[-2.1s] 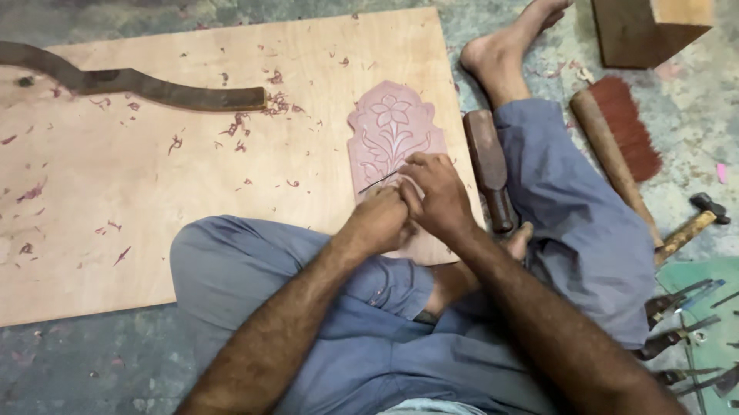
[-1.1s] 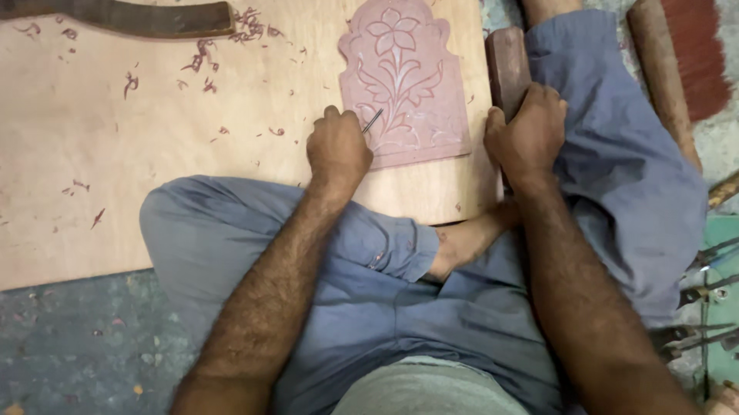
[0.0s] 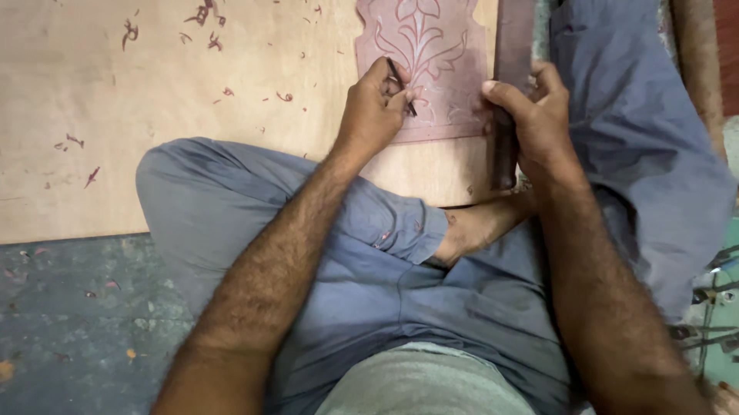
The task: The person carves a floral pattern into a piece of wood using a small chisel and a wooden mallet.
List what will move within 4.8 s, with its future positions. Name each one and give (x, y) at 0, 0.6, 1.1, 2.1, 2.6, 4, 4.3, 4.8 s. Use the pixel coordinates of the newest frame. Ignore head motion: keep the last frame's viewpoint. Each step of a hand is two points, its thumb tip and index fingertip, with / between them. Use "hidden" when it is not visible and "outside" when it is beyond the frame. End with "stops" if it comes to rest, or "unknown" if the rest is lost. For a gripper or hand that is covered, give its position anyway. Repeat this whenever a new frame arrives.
small metal chisel: (402, 88) (400, 86) (415, 81) (418, 99) (417, 97) (437, 121) (376, 89) (318, 118)
dark wooden mallet: (512, 75) (487, 65) (479, 37) (498, 60) (516, 81) (510, 107) (502, 113) (498, 111)
left hand: (411, 93)/(404, 84) (406, 89)/(402, 78) (413, 91)/(410, 82) (423, 103)/(425, 105) (429, 110)/(430, 110) (435, 134)/(449, 141) (403, 106)/(414, 104) (350, 113)/(337, 104)
right hand: (491, 86)/(507, 70) (483, 106)/(510, 39) (491, 74)/(492, 6) (498, 106)/(517, 29) (501, 124)/(536, 54) (501, 143)/(542, 87) (489, 142)/(525, 98) (486, 144)/(520, 106)

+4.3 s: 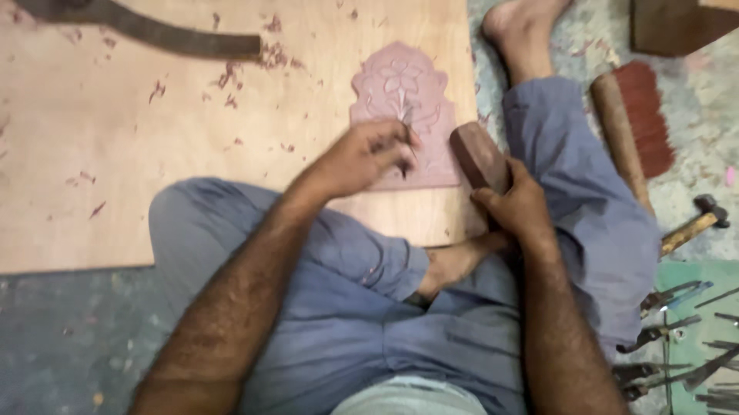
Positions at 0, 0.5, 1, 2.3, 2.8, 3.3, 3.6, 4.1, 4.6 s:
small metal chisel: (406, 148) (340, 164) (377, 172) (362, 167) (362, 164) (365, 162) (369, 165) (378, 162) (380, 160)
dark wooden mallet: (486, 168) (483, 166) (484, 166) (403, 129) (372, 126) (373, 118) (387, 125) (396, 120) (399, 120)
left hand: (410, 161)/(419, 159) (355, 165)/(344, 157) (386, 174)/(385, 174) (369, 162)/(365, 159) (369, 160)/(368, 158) (373, 162)/(370, 160) (377, 164)/(372, 162) (383, 165)/(379, 162) (389, 161)/(383, 160)
right hand: (477, 192)/(503, 156) (475, 193)/(500, 163) (476, 193)/(501, 162) (426, 155)/(416, 110) (393, 129)/(366, 110) (399, 138)/(369, 95) (411, 130)/(372, 106) (416, 128)/(382, 100) (415, 130)/(386, 101)

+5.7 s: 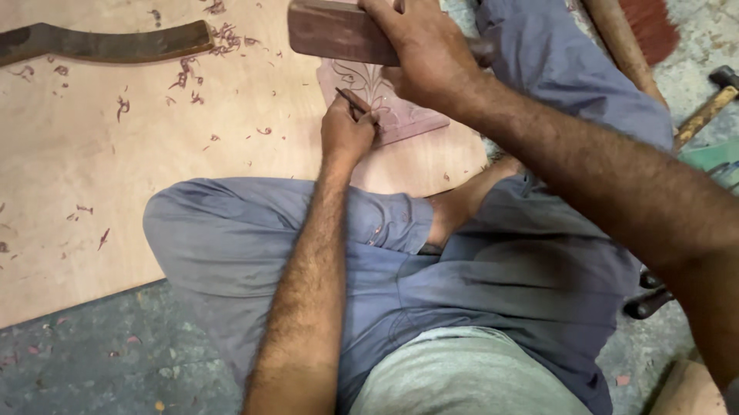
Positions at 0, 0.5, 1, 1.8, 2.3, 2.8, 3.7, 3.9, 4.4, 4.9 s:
small metal chisel: (357, 106) (361, 105) (278, 78) (406, 97) (405, 103) (407, 101) (402, 93) (403, 91) (397, 87) (398, 82)
dark wooden mallet: (367, 35) (389, 51) (446, 116) (460, 134) (452, 116) (454, 102) (444, 87) (453, 79) (446, 69) (444, 57)
left hand: (374, 113)/(364, 111) (378, 116)/(367, 116) (282, 78)/(277, 70) (386, 104)/(405, 110) (391, 119)/(402, 119) (391, 115)/(402, 115) (386, 111)/(396, 110) (386, 107)/(397, 107) (381, 103)/(392, 102) (385, 102)/(394, 98)
right hand: (388, 69)/(361, 2) (416, 62)/(379, 18) (427, 138)/(448, 112) (435, 163)/(477, 117) (429, 152)/(475, 90) (438, 143)/(476, 76) (433, 123)/(458, 53) (432, 112)/(464, 49) (428, 107)/(455, 39) (428, 95)/(456, 29)

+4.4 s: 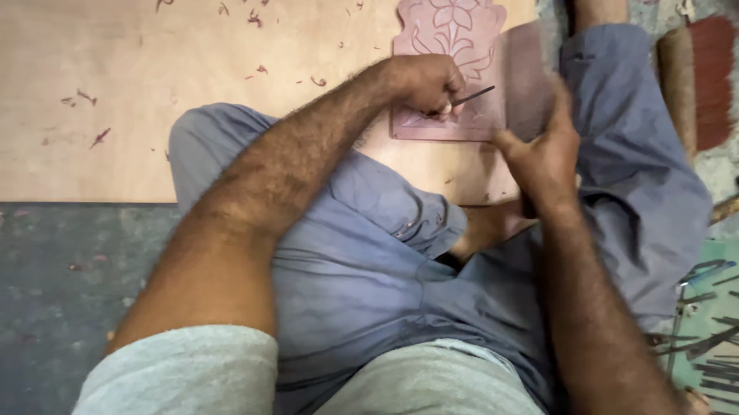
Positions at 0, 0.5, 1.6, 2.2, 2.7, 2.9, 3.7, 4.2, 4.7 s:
small metal chisel: (463, 100) (465, 96) (457, 90) (453, 93) (450, 95) (447, 98) (446, 105) (403, 84) (419, 90)
dark wooden mallet: (529, 99) (530, 87) (514, 75) (536, 76) (532, 76) (515, 83) (518, 106) (502, 141) (497, 143)
left hand: (440, 111)/(452, 113) (444, 110)/(454, 110) (439, 108)/(451, 106) (440, 108)/(454, 105) (437, 111)/(449, 109) (436, 114)/(446, 111) (433, 121)/(443, 118) (401, 100)/(391, 111) (432, 58)/(431, 66)
right hand: (497, 130)/(549, 73) (500, 118)/(551, 64) (498, 121)/(540, 51) (504, 105)/(552, 48) (501, 109)/(549, 54) (491, 117)/(534, 57) (492, 138)/(541, 87) (484, 168)/(504, 140) (477, 164)/(497, 145)

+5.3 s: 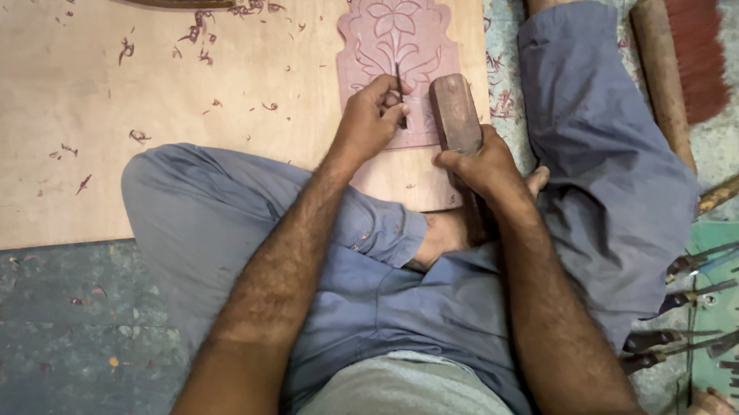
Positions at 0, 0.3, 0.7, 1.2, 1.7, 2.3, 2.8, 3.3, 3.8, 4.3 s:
small metal chisel: (401, 95) (406, 92) (405, 92) (420, 95) (410, 92) (397, 99) (396, 112) (372, 117) (372, 102) (385, 90)
dark wooden mallet: (460, 131) (460, 127) (471, 103) (476, 76) (476, 65) (445, 39) (435, 60) (482, 86) (471, 89) (407, 20)
left hand: (406, 109)/(407, 93) (407, 104)/(412, 91) (408, 100)/(413, 94) (418, 105)/(420, 99) (414, 104)/(412, 100) (405, 105)/(405, 103) (408, 114)/(407, 112) (382, 118)/(374, 114) (381, 103)/(376, 99) (391, 92)/(385, 85)
right hand: (442, 158)/(467, 133) (444, 158)/(470, 123) (456, 144)/(492, 82) (485, 120)/(493, 42) (486, 104)/(485, 27) (461, 84)/outside (454, 92)/(428, 24) (484, 124)/(494, 69) (473, 121)/(488, 61) (429, 59)/outside

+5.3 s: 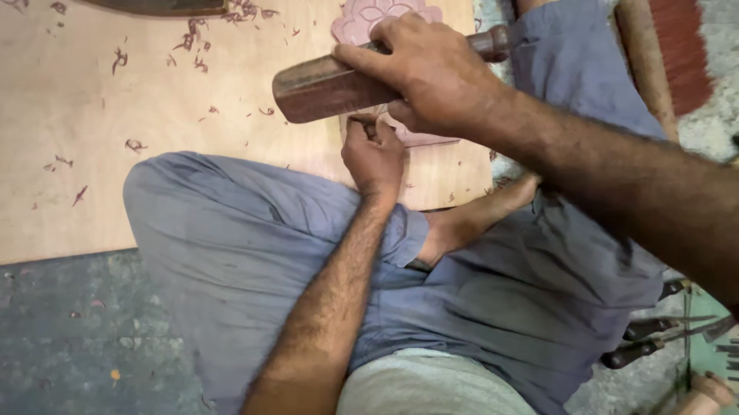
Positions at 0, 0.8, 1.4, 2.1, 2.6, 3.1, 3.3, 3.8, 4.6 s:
small metal chisel: (371, 123) (370, 126) (380, 125) (383, 120) (382, 115) (390, 115) (385, 121) (393, 131) (362, 124)
dark wooden mallet: (364, 78) (375, 79) (384, 81) (400, 65) (403, 62) (432, 65) (447, 79) (459, 106) (462, 105)
left hand: (382, 121)/(378, 123) (382, 122)/(384, 131) (383, 119)/(386, 122) (391, 117)/(393, 119) (397, 115)/(399, 119) (401, 119)/(401, 118) (395, 126)/(399, 123) (401, 148)/(392, 139) (367, 124)/(371, 124)
right hand: (388, 99)/(341, 59) (396, 90)/(356, 67) (409, 96)/(361, 60) (424, 75)/(379, 39) (428, 77)/(391, 30) (456, 82)/(422, 38) (462, 117)/(461, 52) (457, 138)/(483, 98) (464, 145)/(487, 95)

